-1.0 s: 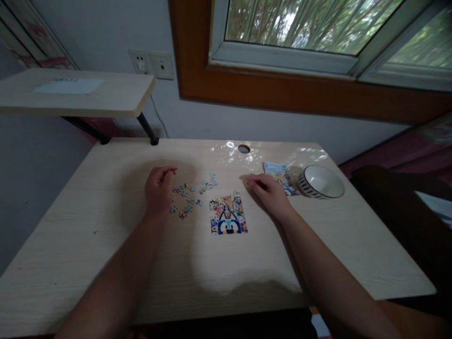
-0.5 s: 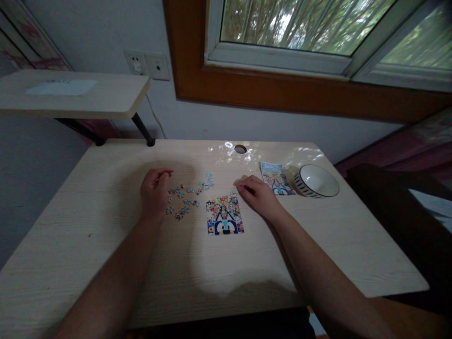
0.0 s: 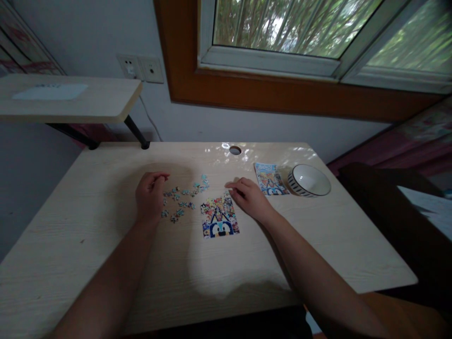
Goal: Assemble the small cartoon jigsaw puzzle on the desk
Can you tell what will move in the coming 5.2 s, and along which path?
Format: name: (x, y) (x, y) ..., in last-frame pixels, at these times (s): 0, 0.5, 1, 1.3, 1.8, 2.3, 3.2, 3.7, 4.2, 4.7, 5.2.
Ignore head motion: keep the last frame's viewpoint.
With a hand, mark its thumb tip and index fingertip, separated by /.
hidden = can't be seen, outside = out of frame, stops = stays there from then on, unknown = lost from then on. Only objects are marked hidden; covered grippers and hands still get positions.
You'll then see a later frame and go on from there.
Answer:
left hand: (162, 177)/(168, 176) (163, 178)/(168, 176) (163, 178)/(169, 177) (163, 178)/(169, 178) (163, 178)/(169, 179) (163, 178)/(169, 179) (165, 178)/(164, 177) (166, 179)/(164, 178) (158, 174)/(156, 173) (176, 208)/(176, 208) (176, 217)/(177, 217)

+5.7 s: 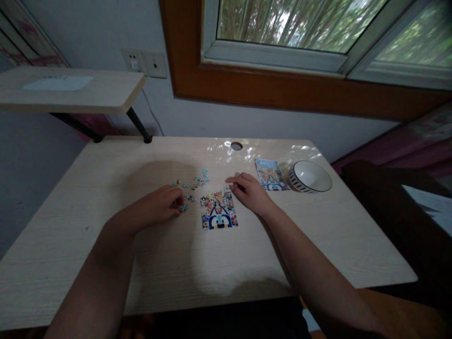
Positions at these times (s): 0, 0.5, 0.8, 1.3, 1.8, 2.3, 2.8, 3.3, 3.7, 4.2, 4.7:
small colorful jigsaw piece: (179, 208) (183, 201) (193, 201) (203, 202) (206, 203) stops
left hand: (180, 211)/(180, 210) (183, 203)/(182, 203) (194, 204)/(193, 202) (202, 205)/(203, 206) (203, 206)/(205, 206) (204, 207)/(205, 207) (207, 207)/(207, 208) (209, 207)/(204, 208) (208, 205)/(204, 206) (208, 201)/(206, 191) (209, 211)/(208, 188)
right hand: (233, 186)/(226, 182) (233, 186)/(226, 182) (233, 186)/(226, 182) (232, 186)/(226, 182) (233, 187)/(226, 183) (233, 187)/(226, 183) (232, 187)/(226, 183) (233, 187)/(226, 183) (232, 187)/(226, 183) (231, 186)/(226, 182) (224, 204)/(224, 180)

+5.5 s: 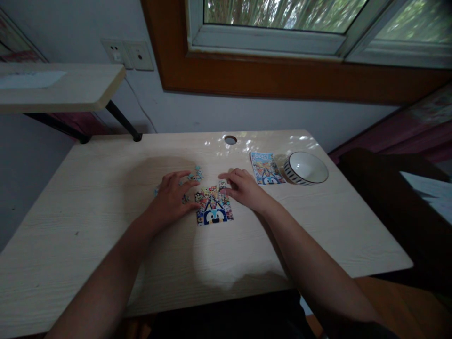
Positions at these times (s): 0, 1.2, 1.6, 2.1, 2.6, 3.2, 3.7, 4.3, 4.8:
left hand: (199, 205)/(198, 184) (204, 214)/(217, 206) (205, 213)/(217, 205) (202, 207)/(210, 204) (194, 191)/(200, 184) (200, 200)/(200, 181) (202, 230)/(201, 197) (201, 226)/(201, 196) (201, 225)/(202, 197)
right hand: (221, 191)/(219, 178) (221, 188)/(221, 180) (220, 191)/(220, 181) (225, 183)/(221, 180) (224, 184)/(219, 175) (228, 214)/(224, 181) (229, 221)/(224, 184) stops

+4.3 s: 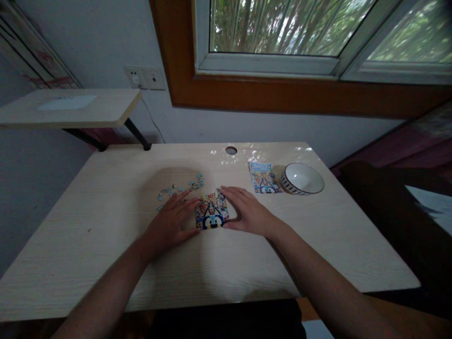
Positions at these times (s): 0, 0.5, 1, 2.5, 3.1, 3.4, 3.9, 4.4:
left hand: (199, 230)/(200, 202) (199, 229)/(201, 203) (198, 229)/(205, 206) (189, 212)/(199, 204) (194, 190)/(197, 186) (196, 191)/(197, 189) (199, 193)/(199, 190) (198, 193)/(205, 188)
right hand: (224, 228)/(220, 191) (224, 228)/(219, 193) (225, 228)/(218, 198) (226, 230)/(218, 210) stops

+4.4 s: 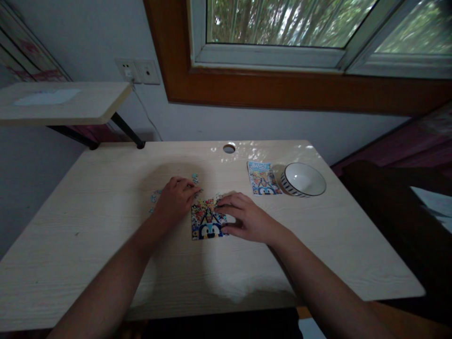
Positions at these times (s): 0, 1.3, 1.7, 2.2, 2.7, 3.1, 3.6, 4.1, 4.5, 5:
left hand: (194, 194)/(201, 189) (196, 196)/(198, 196) (191, 197)/(196, 195) (194, 198)/(192, 198) (196, 196)/(194, 195) (199, 197)/(198, 196) (198, 197)/(199, 195) (192, 198)/(203, 197) stops

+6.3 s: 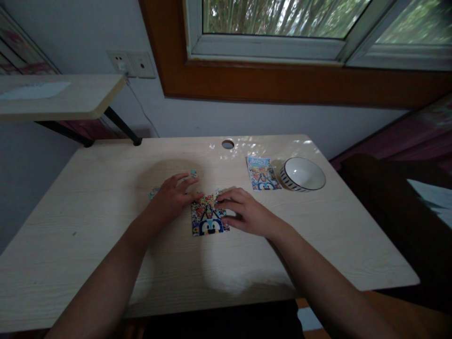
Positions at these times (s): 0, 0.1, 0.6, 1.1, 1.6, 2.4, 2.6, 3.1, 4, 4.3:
left hand: (190, 198)/(201, 197) (190, 197)/(201, 195) (175, 182)/(186, 175) (168, 177)/(177, 170) (165, 178)/(173, 168) (166, 181)/(175, 169) (160, 180)/(169, 167) (139, 173)/(149, 168) (157, 188)/(159, 189) (157, 189)/(159, 190)
right hand: (222, 222)/(214, 209) (223, 222)/(214, 208) (223, 225)/(214, 206) (222, 231)/(214, 199) (224, 235)/(214, 198) (223, 234)/(213, 200) (223, 233)/(214, 200) (224, 222)/(217, 195) (264, 182)/(260, 173) (254, 187)/(247, 185)

